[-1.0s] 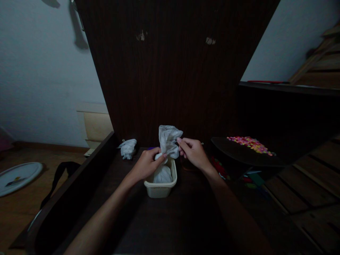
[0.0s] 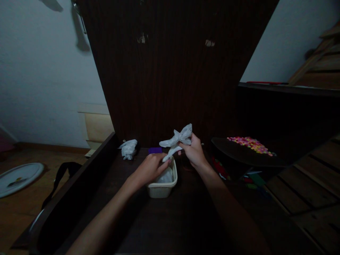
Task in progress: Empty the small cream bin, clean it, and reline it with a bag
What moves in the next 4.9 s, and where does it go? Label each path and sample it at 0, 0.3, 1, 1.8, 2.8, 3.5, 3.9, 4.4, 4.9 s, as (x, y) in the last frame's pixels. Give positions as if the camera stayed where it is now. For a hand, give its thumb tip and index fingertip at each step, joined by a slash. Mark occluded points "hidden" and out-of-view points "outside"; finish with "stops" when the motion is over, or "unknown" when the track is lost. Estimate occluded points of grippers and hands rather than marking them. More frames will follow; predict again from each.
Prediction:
filled knotted white bag: (170, 154) (169, 154) (165, 159) (158, 166) (176, 137) (172, 146) (175, 148) (180, 149) (181, 152)
thin orange-brown bin rim: hidden hidden hidden hidden hidden (191, 156) (191, 156) (191, 156) (199, 170)
left hand: (171, 161)/(170, 165) (169, 163)/(169, 165) (166, 161)/(165, 151) (147, 200)/(143, 159) (159, 199)/(151, 167) stops
right hand: (173, 140)/(179, 137) (175, 137)/(180, 133) (160, 165)/(155, 147) (157, 160)/(166, 152) (180, 133)/(182, 131) (175, 145)/(175, 145) (171, 159)/(172, 151) (179, 158)/(179, 149) (194, 170)/(191, 165)

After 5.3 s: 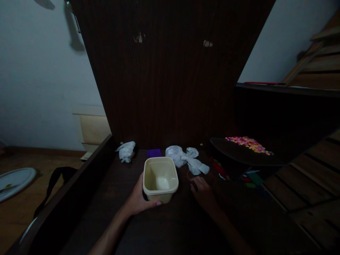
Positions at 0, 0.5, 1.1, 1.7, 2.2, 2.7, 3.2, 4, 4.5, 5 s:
purple cloth: (154, 152) (154, 152) (154, 152) (154, 152) (154, 152) (151, 153) (153, 145) (169, 144) (160, 180) (158, 195)
right hand: (193, 184)/(188, 184) (192, 169)/(189, 163) (183, 159)/(183, 162) (152, 154)/(152, 151) (151, 155)/(151, 150) (150, 154)/(151, 150) (152, 143)/(153, 141) (168, 141)/(171, 140) (161, 173)/(159, 160) (160, 185)/(155, 186)

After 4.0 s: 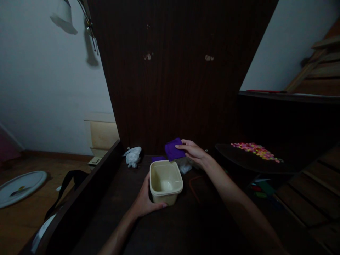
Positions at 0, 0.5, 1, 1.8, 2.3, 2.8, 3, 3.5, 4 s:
small cream bin: (166, 182) (166, 183) (165, 184) (165, 187) (167, 187) (167, 187) (167, 187) (168, 187) (170, 188)
purple cloth: (175, 149) (169, 182) (165, 198) (164, 195) (166, 193) (169, 202) (169, 202) (172, 197) (174, 190)
right hand: (174, 147)/(176, 145) (168, 177)/(165, 165) (167, 190)/(162, 191) (159, 219)/(161, 200) (164, 211)/(159, 195) (165, 223)/(167, 199) (163, 221)/(167, 199) (160, 224)/(167, 197) (160, 240)/(161, 194)

